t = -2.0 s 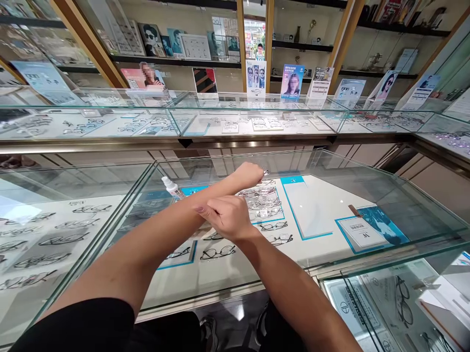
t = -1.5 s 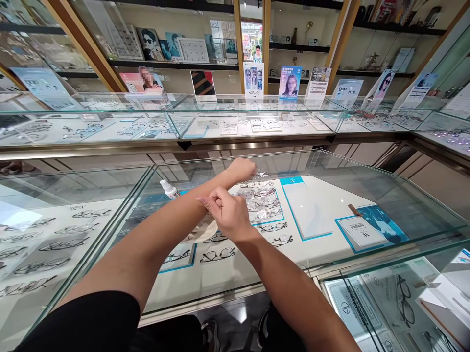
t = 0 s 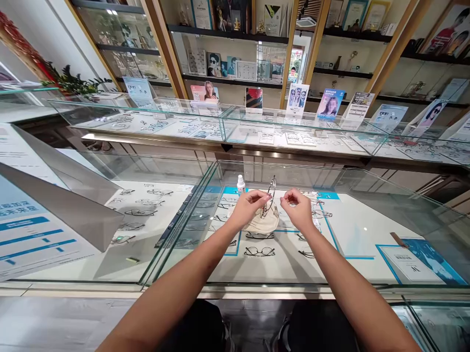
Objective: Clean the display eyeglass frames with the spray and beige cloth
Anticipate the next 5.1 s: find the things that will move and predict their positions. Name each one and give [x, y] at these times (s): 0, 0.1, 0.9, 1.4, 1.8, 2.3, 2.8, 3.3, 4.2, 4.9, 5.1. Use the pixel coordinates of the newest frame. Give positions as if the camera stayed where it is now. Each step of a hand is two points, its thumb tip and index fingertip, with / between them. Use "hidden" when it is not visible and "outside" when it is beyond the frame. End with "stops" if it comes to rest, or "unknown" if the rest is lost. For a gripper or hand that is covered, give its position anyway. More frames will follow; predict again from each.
thin metal-rimmed eyeglasses: [270, 196] [270, 195] [268, 195] [271, 196] [273, 198] [274, 198] [273, 201] [264, 195] [276, 198] [253, 184] [257, 184]
left hand: [271, 198]/[269, 200] [269, 197]/[268, 199] [269, 195]/[268, 198] [271, 196]/[270, 199] [273, 199]/[271, 201] [272, 199]/[272, 203] [273, 202]/[273, 206] [267, 195]/[266, 201] [274, 200]/[274, 205] [255, 183]/[256, 185] [260, 187]/[260, 189]
right hand: [282, 200]/[284, 202] [282, 201]/[283, 202] [278, 203]/[282, 207] [277, 205]/[279, 206] [275, 203]/[276, 203] [274, 203]/[276, 206] [275, 204]/[277, 207] [293, 192]/[292, 194] [280, 200]/[286, 180] [287, 194]/[289, 185] [284, 196]/[288, 184]

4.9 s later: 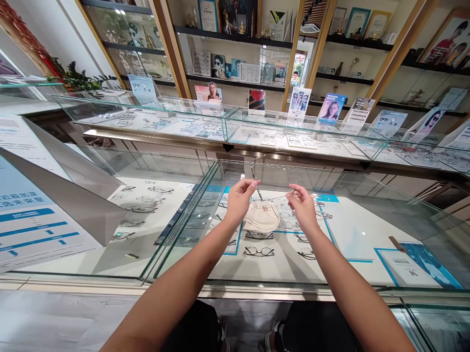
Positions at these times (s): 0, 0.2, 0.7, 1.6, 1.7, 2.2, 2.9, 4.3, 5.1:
thin metal-rimmed eyeglasses: [256, 183] [259, 184] [276, 196] [285, 192] [285, 192] [293, 189] [278, 204] [286, 192] [288, 191]
small white spray bottle: [242, 179] [242, 179] [242, 179] [242, 187] [241, 184] [236, 191] [254, 203] [253, 197] [229, 183]
left hand: [258, 182]/[258, 184] [262, 186]/[262, 188] [275, 200]/[276, 202] [247, 192]/[246, 187] [247, 190]/[246, 186] [227, 171]/[236, 199] [264, 193]/[256, 212] [261, 189]/[257, 205] [234, 189]/[232, 183]
right hand: [289, 194]/[291, 186] [285, 196]/[289, 184] [272, 205]/[268, 200] [283, 197]/[276, 196] [284, 197]/[277, 196] [291, 194]/[283, 193] [279, 202]/[270, 210] [290, 192]/[280, 196] [291, 191]/[282, 195]

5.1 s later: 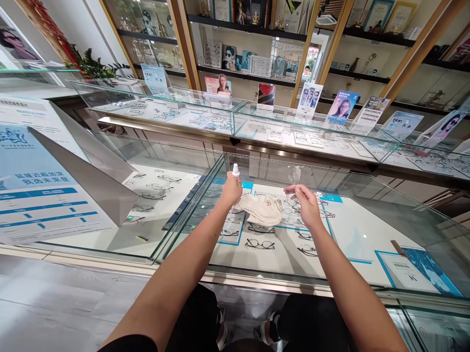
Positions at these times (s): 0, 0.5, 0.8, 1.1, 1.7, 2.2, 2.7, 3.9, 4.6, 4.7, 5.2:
thin metal-rimmed eyeglasses: [294, 187] [294, 187] [294, 187] [294, 188] [289, 189] [283, 197] stops
beige cleaning cloth: [262, 209] [262, 209] [262, 209] [266, 209] [267, 194] [277, 183] [283, 183] [279, 186] [271, 204] [273, 203] [277, 183]
left hand: [240, 182]/[238, 177] [243, 175]/[238, 168] [258, 198]/[246, 200] [257, 198]/[251, 199] [260, 177]/[248, 187] [263, 175]/[262, 182] [274, 184]/[272, 194] [277, 189]/[267, 183] [278, 192]/[277, 208] [277, 191]/[275, 206] [277, 190]/[274, 195]
right hand: [296, 188]/[288, 191] [297, 187]/[288, 190] [297, 188]/[288, 191] [296, 188]/[287, 191] [293, 190]/[284, 194] [283, 195]/[274, 202] [282, 196]/[274, 201] [280, 198]/[274, 207] stops

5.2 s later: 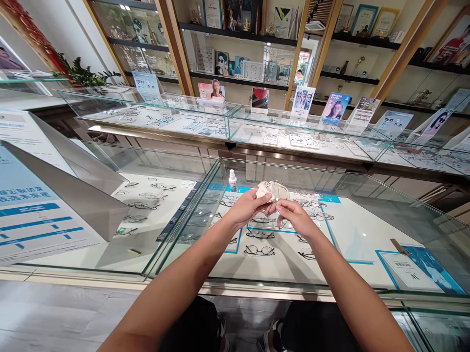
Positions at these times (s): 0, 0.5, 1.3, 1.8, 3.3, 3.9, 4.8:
thin metal-rimmed eyeglasses: [278, 203] [277, 206] [279, 204] [280, 204] [277, 205] [280, 203] [288, 192]
beige cleaning cloth: [272, 192] [275, 193] [276, 189] [277, 191] [275, 191] [274, 190] [278, 204]
left hand: [274, 195]/[271, 200] [279, 201]/[271, 203] [270, 188]/[276, 192] [274, 196]/[276, 199] [277, 194]/[278, 192] [266, 184]/[273, 186] [280, 195]/[287, 200]
right hand: [277, 206]/[269, 214] [274, 209]/[267, 218] [280, 203]/[272, 209] [282, 203]/[274, 207] [278, 204]/[272, 211] [284, 202]/[277, 208] [286, 196]/[277, 197]

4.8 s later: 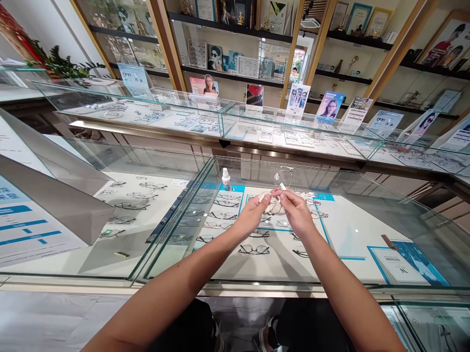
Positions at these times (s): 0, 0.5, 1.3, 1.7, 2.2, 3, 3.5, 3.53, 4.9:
beige cleaning cloth: [272, 203] [273, 205] [271, 210] [278, 210] [275, 209] [271, 210] [270, 209] [269, 209] [259, 184]
left hand: [274, 195]/[282, 200] [280, 203]/[281, 201] [276, 197]/[280, 195] [275, 199]/[277, 203] [281, 208]/[280, 203] [277, 200]/[270, 208] [278, 201]/[272, 206] [276, 199]/[271, 206] [261, 185]/[264, 186]
right hand: [280, 195]/[271, 196] [278, 196]/[269, 192] [278, 199]/[279, 200] [283, 193]/[284, 196] [280, 195]/[281, 198] [277, 199]/[276, 199] [277, 198]/[277, 199] [277, 198]/[277, 199] [287, 192]/[285, 195]

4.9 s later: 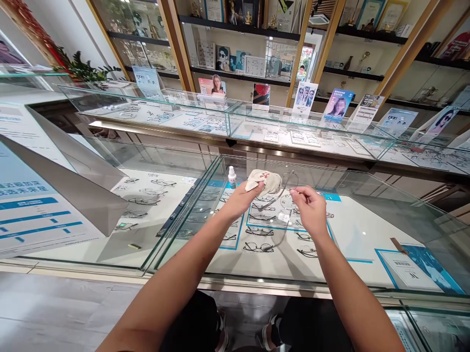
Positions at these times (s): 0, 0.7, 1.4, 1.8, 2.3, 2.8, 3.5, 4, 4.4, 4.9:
thin metal-rimmed eyeglasses: [284, 198] [273, 204] [275, 206] [273, 206] [283, 199] [283, 194] [282, 193] stops
beige cleaning cloth: [264, 182] [267, 194] [267, 195] [263, 194] [265, 188] [280, 211] stops
left hand: [266, 182]/[269, 184] [278, 204]/[276, 197] [275, 202]/[273, 199] [277, 199]/[271, 199] [265, 182]/[270, 181] [284, 203]/[281, 207] [284, 202]/[282, 208] [284, 199]/[282, 208] [285, 201]/[282, 210] [289, 219]/[285, 211]
right hand: [292, 191]/[290, 193] [275, 205]/[276, 207] [277, 204]/[278, 209] [276, 205]/[278, 210] [286, 197]/[284, 199] [287, 193]/[283, 194] [285, 193]/[282, 194] [285, 193]/[282, 195] [284, 194]/[280, 196] [281, 196]/[279, 198]

